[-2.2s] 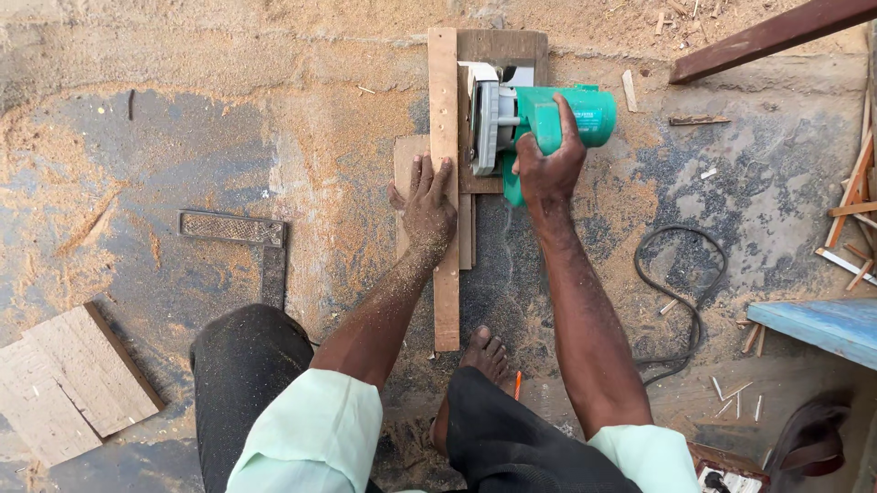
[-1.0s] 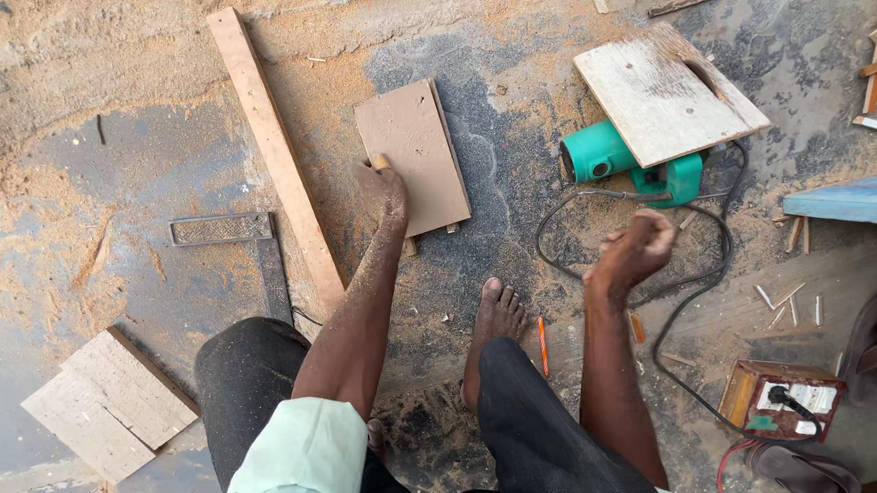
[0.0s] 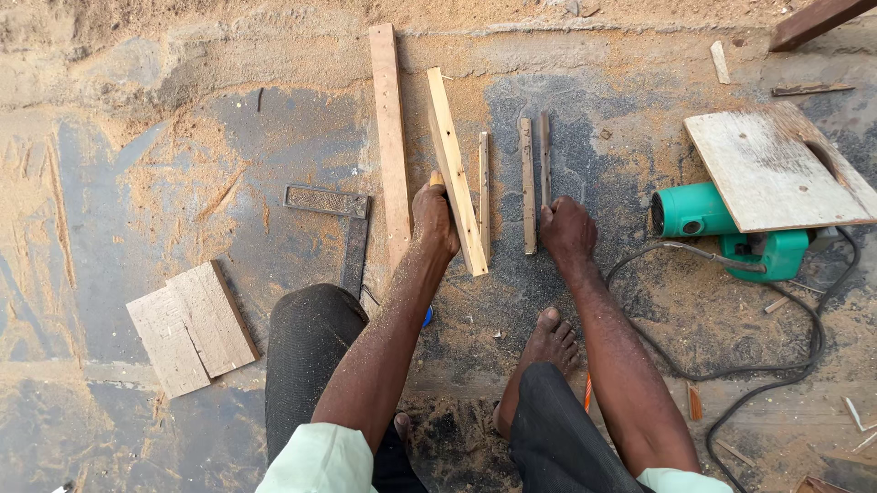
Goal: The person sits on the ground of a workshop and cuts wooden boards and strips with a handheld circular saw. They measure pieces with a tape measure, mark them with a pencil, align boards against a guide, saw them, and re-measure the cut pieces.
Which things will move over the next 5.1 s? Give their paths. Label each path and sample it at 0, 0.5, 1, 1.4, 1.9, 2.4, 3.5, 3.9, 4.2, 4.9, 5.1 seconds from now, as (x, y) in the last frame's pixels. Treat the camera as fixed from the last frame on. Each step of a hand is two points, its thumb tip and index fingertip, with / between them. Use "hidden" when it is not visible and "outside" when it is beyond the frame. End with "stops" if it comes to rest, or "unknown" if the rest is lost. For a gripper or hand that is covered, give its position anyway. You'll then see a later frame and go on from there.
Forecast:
brown board with dark band: (456, 171) (426, 199) (446, 208) (457, 226) (494, 220) (509, 220) (532, 223) (525, 229) (514, 235) (507, 236) (505, 237)
short brown wooden batten: (528, 185) (543, 190) (555, 158) stops
thin wooden offcut strip: (545, 171) (568, 178) hidden hidden hidden hidden hidden hidden hidden hidden hidden
left hand: (442, 181)/(451, 179) (411, 193)/(461, 192) (445, 203)/(488, 202) (464, 211)/(503, 213) (480, 226)/(472, 211) (491, 245)/(481, 203) (481, 257)/(481, 258) (484, 250)/(483, 240) (472, 218)/(490, 222) (467, 222)/(485, 217) (480, 230)/(486, 222)
right hand: (544, 205)/(555, 209) (541, 202)/(547, 210) (491, 290)/(494, 239) (497, 279)/(518, 249) (522, 266)/(530, 240) (533, 268)/(543, 244) (552, 268)/(571, 246) (551, 269)/(565, 251) (549, 272)/(560, 257) (545, 278)/(554, 268) (544, 281)/(552, 272)

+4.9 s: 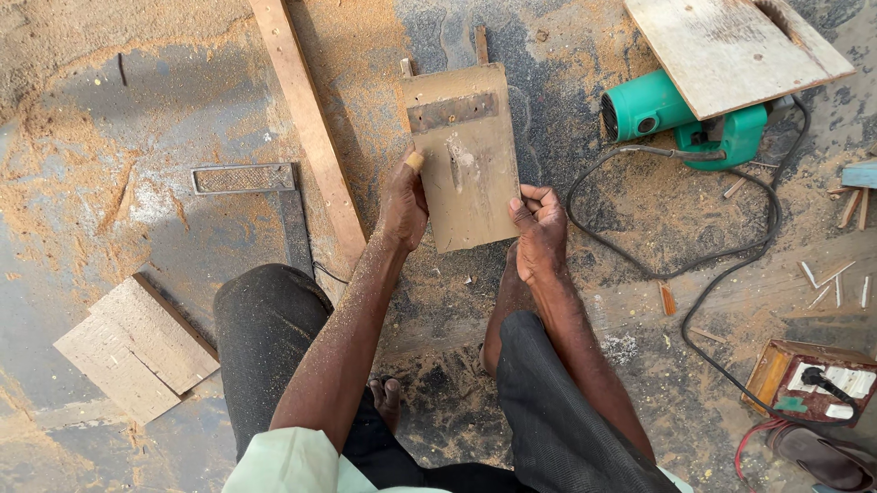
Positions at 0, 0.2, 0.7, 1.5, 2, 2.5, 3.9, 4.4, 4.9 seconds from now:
brown board with dark band: (462, 157) (460, 160) (449, 163) (501, 103) outside outside outside outside outside
left hand: (414, 151)/(435, 141) (431, 157)/(437, 146) (416, 158)/(411, 141) (442, 109)/(474, 117) outside outside unknown
right hand: (511, 196)/(520, 182) (511, 199)/(518, 188) (497, 200)/(509, 169) (566, 162)/(561, 141) outside outside outside outside outside

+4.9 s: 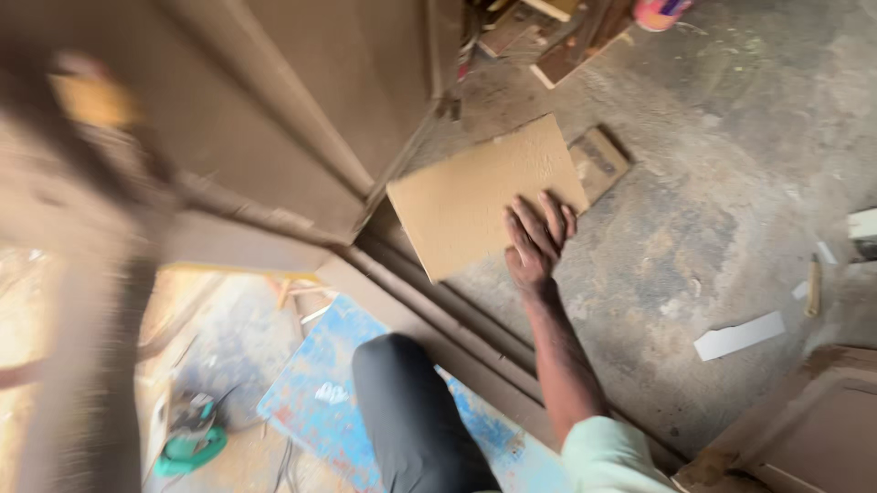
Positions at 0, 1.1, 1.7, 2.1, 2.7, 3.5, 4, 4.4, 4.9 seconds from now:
plain tan board: (486, 196) outside outside outside outside outside outside outside outside
left hand: (171, 124)/(45, 44) outside outside outside outside outside outside outside outside
right hand: (521, 217)/(512, 206) outside outside outside outside (162, 456)/(162, 448) (170, 450)/(171, 443) (162, 464)/(168, 445) (118, 479)/(126, 470)

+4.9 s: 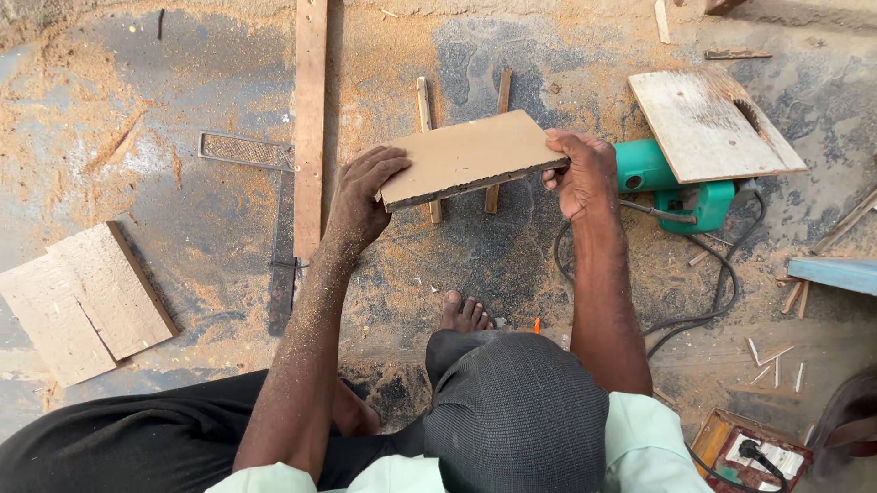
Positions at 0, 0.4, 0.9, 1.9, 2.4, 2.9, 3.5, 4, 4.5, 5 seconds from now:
plain tan board: (469, 159) (467, 165) (474, 142) (475, 138) stops
blue tape measure: (355, 222) (344, 255) (344, 255) (344, 255) (342, 257) (490, 241) (435, 186) (437, 188) (437, 186) (425, 186)
orange pencil: (537, 326) (537, 326) (537, 326) (537, 326) (537, 326) hidden hidden (529, 344) (532, 214) (530, 210)
left hand: (401, 188)/(400, 155) (402, 144)/(396, 125) (425, 151)/(424, 133) (439, 148)/(415, 116) (344, 284)/(339, 254) (479, 271)/(476, 209) (438, 193)/(427, 189) (443, 196)/(424, 185) (441, 191)/(426, 183) (432, 190)/(428, 184)
right hand: (558, 136)/(548, 133) (567, 152)/(558, 159) (565, 150)/(558, 147) (502, 158)/(516, 137) (485, 288)/(487, 278) (477, 256)/(481, 243) (510, 181)/(515, 182) (519, 359)/(526, 369) (515, 214)/(511, 206) (516, 210)/(510, 198)

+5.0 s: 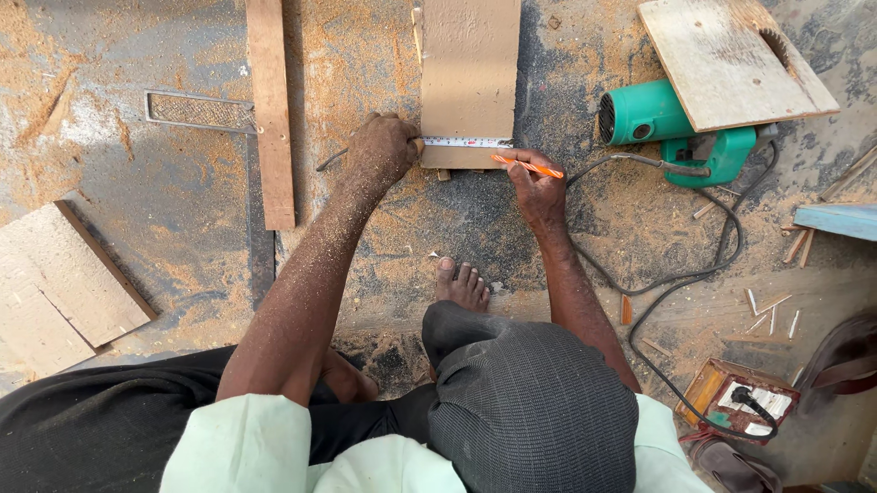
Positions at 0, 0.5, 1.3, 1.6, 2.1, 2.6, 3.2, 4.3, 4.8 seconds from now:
long wooden guide strip: (269, 77) (269, 77) (269, 77) (269, 77) (269, 77) (269, 77) (269, 77) (267, 68) (323, 79)
blue tape measure: (412, 144) (413, 145) (413, 145) (413, 146) (413, 20) (413, 15) (414, 15) (355, 243) (355, 243)
orange pencil: (529, 166) (529, 165) (527, 165) (534, 163) (545, 142) (536, 36) (535, 34) (506, 294) (506, 294)
left hand: (420, 145)/(415, 138) (418, 147)/(415, 143) (418, 148)/(416, 144) (419, 146)/(415, 141) (416, 25)/(409, 23) (417, 24)/(415, 22) (417, 26)/(416, 27) (301, 144)/(245, 100) (356, 130)/(326, 118)
right hand: (512, 165)/(506, 152) (510, 162)/(508, 150) (506, 162)/(505, 151) (513, 160)/(513, 151) (525, 132)/(523, 124) (509, 36)/(506, 25) (507, 30)/(503, 18) (507, 148)/(533, 125) (421, 202)/(443, 166)

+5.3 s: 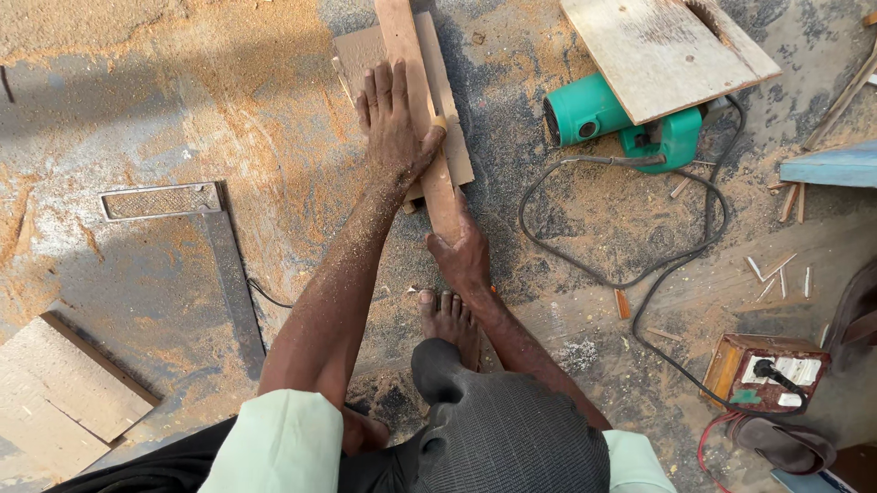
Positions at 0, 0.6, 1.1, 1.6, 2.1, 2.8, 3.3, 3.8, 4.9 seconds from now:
green circular saw with plywood base: (650, 82) (650, 82) (650, 82) (650, 82) (650, 82) (647, 86) (614, 144) (539, 203) (507, 66)
long wooden guide strip: (417, 93) (407, 102) (406, 103) (409, 102) (409, 108) (397, 93) (409, 105) (415, 116) (421, 100)
left hand: (441, 123)/(393, 60) (435, 132)/(391, 74) (435, 129)/(391, 69) (410, 109)/(395, 65) (405, 108)/(396, 70) (425, 177)/(397, 74) (432, 183)/(405, 68) (433, 185)/(405, 72) (448, 172)/(421, 69)
right hand: (427, 237)/(459, 190) (420, 235)/(450, 188) (422, 235)/(450, 188) (424, 235)/(451, 187) (426, 237)/(453, 190) (674, 136)/(649, 130) (623, 215)/(649, 162) (539, 297)/(569, 250) (524, 147)/(550, 93)

